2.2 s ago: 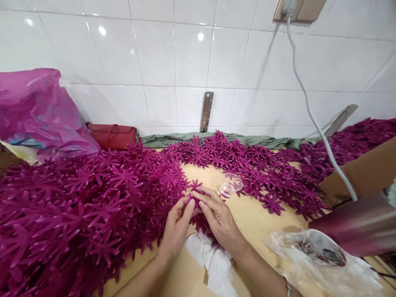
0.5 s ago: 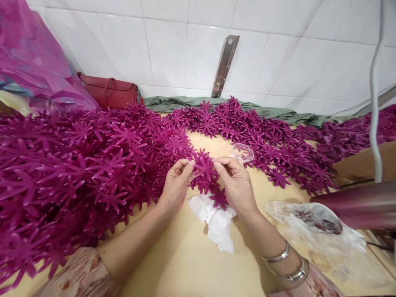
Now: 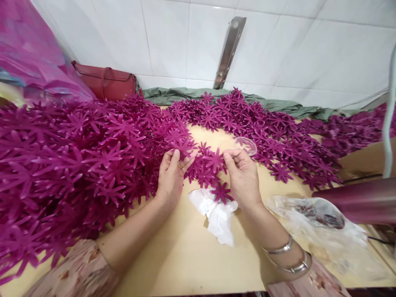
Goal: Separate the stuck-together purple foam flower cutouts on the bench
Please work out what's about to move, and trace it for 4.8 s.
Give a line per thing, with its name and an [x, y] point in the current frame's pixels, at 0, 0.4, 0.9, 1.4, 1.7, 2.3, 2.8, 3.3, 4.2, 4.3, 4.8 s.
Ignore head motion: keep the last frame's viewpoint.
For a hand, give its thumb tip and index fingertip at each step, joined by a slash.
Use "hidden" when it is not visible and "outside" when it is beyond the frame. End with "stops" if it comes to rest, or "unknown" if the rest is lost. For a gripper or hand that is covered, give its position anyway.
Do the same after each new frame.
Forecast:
stack of purple foam flower cutouts: [215, 162] [207, 160] [206, 162] [208, 162] [207, 162] [218, 157] [207, 161] stops
left hand: [183, 148]/[177, 155] [186, 152]/[180, 154] [208, 163]/[203, 164] [207, 162]/[206, 160] [207, 162]/[203, 165] [192, 153]/[186, 157] [207, 162]/[203, 163] [206, 163]/[199, 156] [206, 164]/[205, 155] [205, 165]/[207, 157] [191, 153]/[191, 156]
right hand: [223, 153]/[222, 155] [217, 158]/[216, 154] [210, 161]/[214, 154] [212, 160]/[214, 157] [212, 160]/[208, 159] [226, 153]/[225, 152] [212, 158]/[213, 154] [214, 156]/[216, 153] [207, 162]/[211, 167] [207, 164]/[210, 168] [216, 157]/[217, 159]

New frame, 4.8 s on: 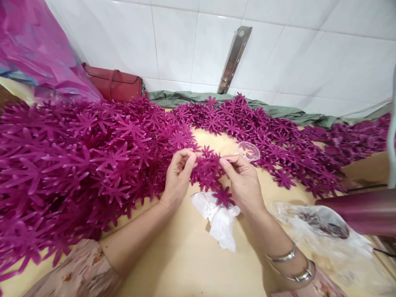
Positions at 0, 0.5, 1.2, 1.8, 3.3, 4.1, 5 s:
left hand: [196, 156]/[195, 159] [192, 153]/[189, 157] [202, 165]/[203, 157] [207, 163]/[204, 168] [212, 171]/[213, 170] [188, 151]/[182, 148] [223, 192]/[227, 184]
right hand: [220, 160]/[220, 163] [237, 150]/[223, 156] [212, 166]/[219, 155] [218, 161]/[221, 152] [216, 168]/[219, 174] [219, 160]/[223, 164] [227, 241]/[218, 234]

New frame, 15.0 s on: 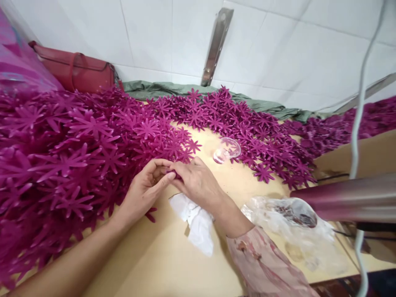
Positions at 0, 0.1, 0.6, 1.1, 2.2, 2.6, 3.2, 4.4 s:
stack of purple foam flower cutouts: [176, 173] [172, 174] [201, 185] [188, 168] [185, 164] [186, 164] [208, 152] [205, 157]
left hand: [173, 174]/[172, 167] [171, 171]/[168, 162] [194, 187]/[200, 185] [182, 172]/[186, 172] [186, 168]/[181, 158] [186, 168]/[184, 163] [177, 162]/[180, 159] [176, 158]/[175, 163]
right hand: [165, 180]/[165, 169] [161, 191]/[162, 156] [217, 143]/[222, 160] [217, 142]/[211, 146] [189, 167]/[185, 160] [192, 165]/[187, 162] [229, 146]/[211, 150] [213, 152]/[212, 161]

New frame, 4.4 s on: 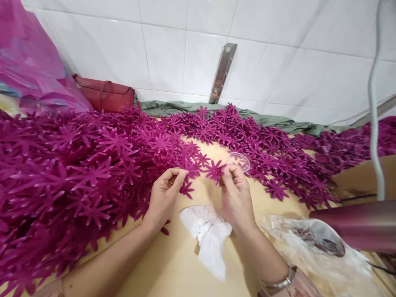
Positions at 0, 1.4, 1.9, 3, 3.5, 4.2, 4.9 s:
stack of purple foam flower cutouts: [215, 171] [198, 181] [203, 175] [201, 173] [196, 178] [202, 172] [208, 175]
left hand: [187, 171]/[186, 176] [198, 180]/[198, 186] [192, 178]/[190, 169] [180, 170]/[179, 169] [189, 176]/[189, 175] [191, 177]/[192, 169] [182, 171]/[182, 171]
right hand: [223, 166]/[223, 175] [201, 179]/[200, 180] [206, 175]/[211, 175] [207, 174]/[212, 174] [206, 176]/[202, 174] [206, 174]/[208, 172] [214, 170]/[214, 167]

